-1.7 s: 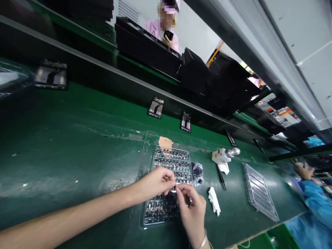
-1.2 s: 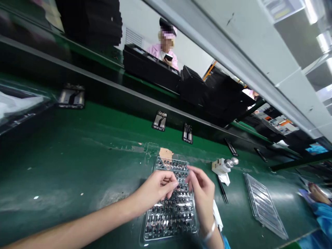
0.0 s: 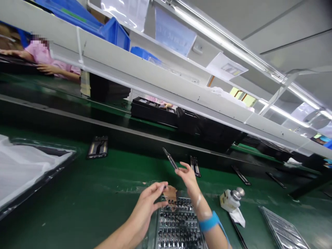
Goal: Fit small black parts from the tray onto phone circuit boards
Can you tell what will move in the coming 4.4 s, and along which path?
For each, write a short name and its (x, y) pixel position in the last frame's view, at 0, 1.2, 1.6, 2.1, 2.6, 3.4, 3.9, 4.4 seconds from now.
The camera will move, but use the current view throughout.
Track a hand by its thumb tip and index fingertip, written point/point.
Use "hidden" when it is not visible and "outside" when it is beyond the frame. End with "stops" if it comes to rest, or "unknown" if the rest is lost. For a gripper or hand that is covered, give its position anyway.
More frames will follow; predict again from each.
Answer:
phone chassis with circuit board: (170, 159) outside outside outside outside outside outside outside
small black part: (167, 186) (185, 224) hidden hidden hidden hidden hidden hidden
left hand: (166, 185)/(168, 190) (179, 234)/(186, 236) (177, 246)/(188, 246) (173, 248)/(185, 246) (182, 238)/(190, 231) (188, 245)/(187, 240) (186, 240)/(184, 240) (183, 240)/(180, 242)
right hand: (176, 171)/(180, 165) (191, 241)/(186, 228) (190, 245)/(188, 230) (190, 246)/(188, 231) (194, 242)/(190, 230) (188, 237)/(190, 238) (188, 238)/(188, 240) (186, 241)/(186, 241)

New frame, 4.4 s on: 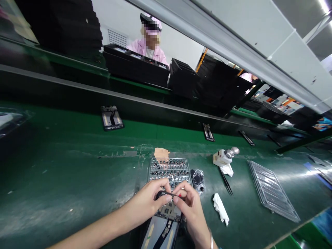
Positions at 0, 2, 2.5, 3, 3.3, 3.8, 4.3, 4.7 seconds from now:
phone chassis with circuit board: (164, 225) (171, 209) (186, 197) (170, 128) (162, 134) stops
right hand: (174, 196)/(175, 195) (192, 191)/(194, 209) (211, 186)/(207, 184) unknown

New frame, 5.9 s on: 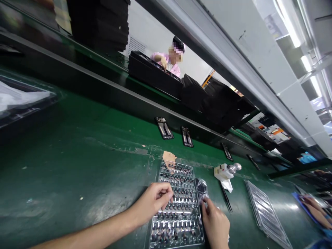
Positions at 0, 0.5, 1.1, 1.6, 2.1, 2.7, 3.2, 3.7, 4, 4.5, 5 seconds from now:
phone chassis with circuit board: (164, 128) (164, 128) (164, 128) (164, 128) (164, 128) (164, 128) (164, 128) (164, 128) (164, 128) (183, 132) (184, 156)
small black part: (173, 194) (172, 194) (172, 193) (173, 193) (173, 193) (172, 193) (174, 197) (172, 194) (172, 192) (173, 192) (172, 171)
left hand: (175, 194)/(170, 203) (174, 195)/(169, 203) (173, 194)/(169, 204) (174, 195)/(170, 204) (173, 195)/(169, 204) (174, 194)/(170, 204) (174, 195)/(172, 205) (173, 191)/(171, 201) (173, 191)/(170, 202) (176, 191)/(170, 201) (172, 170)/(171, 180)
right hand: (206, 203)/(204, 201) (206, 202)/(205, 201) (205, 202)/(204, 199) (203, 200)/(203, 199) (203, 200)/(203, 201) (207, 202)/(206, 202) (177, 199)/(175, 200) (179, 202)/(175, 194) (190, 153)/(191, 148) (187, 138)/(189, 136) (185, 172)/(192, 157)

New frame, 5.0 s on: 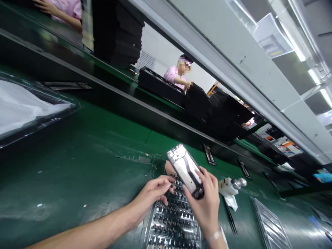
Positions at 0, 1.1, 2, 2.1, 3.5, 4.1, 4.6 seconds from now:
phone chassis with circuit board: (186, 171) (190, 243) (188, 243) (186, 243) (194, 224) (193, 232) (191, 232)
small black part: (173, 184) (182, 213) hidden hidden hidden hidden hidden
left hand: (173, 183)/(172, 193) (173, 220)/(181, 226) (175, 233)/(178, 224) (177, 230)/(178, 225) unknown
right hand: (186, 185)/(194, 170) (183, 223)/(177, 218) (182, 222)/(183, 229) (181, 222)/(183, 231) (200, 221)/(195, 232) (198, 218)/(196, 239) (197, 218)/(196, 238)

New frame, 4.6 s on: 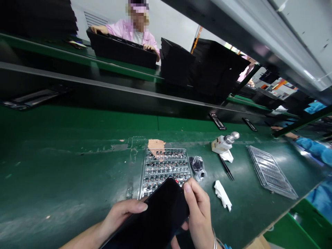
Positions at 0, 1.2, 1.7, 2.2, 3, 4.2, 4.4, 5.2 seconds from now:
phone chassis with circuit board: (153, 219) (153, 128) (150, 116) stops
left hand: (150, 206)/(167, 212) (147, 131)/(148, 127) (165, 165)/(173, 159) (170, 187)/(170, 192) (168, 185)/(167, 191) (168, 190)/(167, 199) (168, 192)/(167, 200) (170, 190)/(167, 196)
right hand: (185, 186)/(186, 203) (194, 202)/(194, 204) (198, 209)/(199, 214) (170, 185)/(172, 191) (172, 193)/(170, 191) (192, 197)/(194, 199) (206, 181)/(205, 179) (201, 176)/(201, 177)

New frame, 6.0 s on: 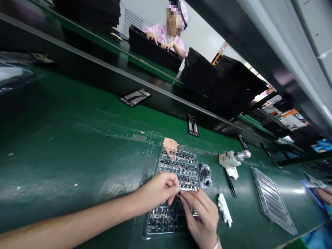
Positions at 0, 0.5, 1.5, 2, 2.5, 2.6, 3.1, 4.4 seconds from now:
phone chassis with circuit board: (135, 97) (135, 97) (145, 97) (148, 98) (154, 104) (159, 113) (213, 204) (194, 208)
small black part: (179, 192) (180, 189) hidden hidden hidden hidden (175, 166) hidden
left hand: (182, 188)/(178, 194) (181, 185)/(177, 191) (139, 102)/(139, 100) (146, 101)/(145, 100) (159, 109)/(158, 110) (161, 115)/(161, 118) (173, 175)/(170, 182) (186, 181)/(188, 173)
right hand: (186, 201)/(180, 194) (188, 202)/(184, 191) (150, 122)/(153, 109) (148, 111)/(150, 111) (164, 114)/(163, 114) (168, 116)/(165, 117) (206, 184)/(197, 171) (189, 189)/(184, 176)

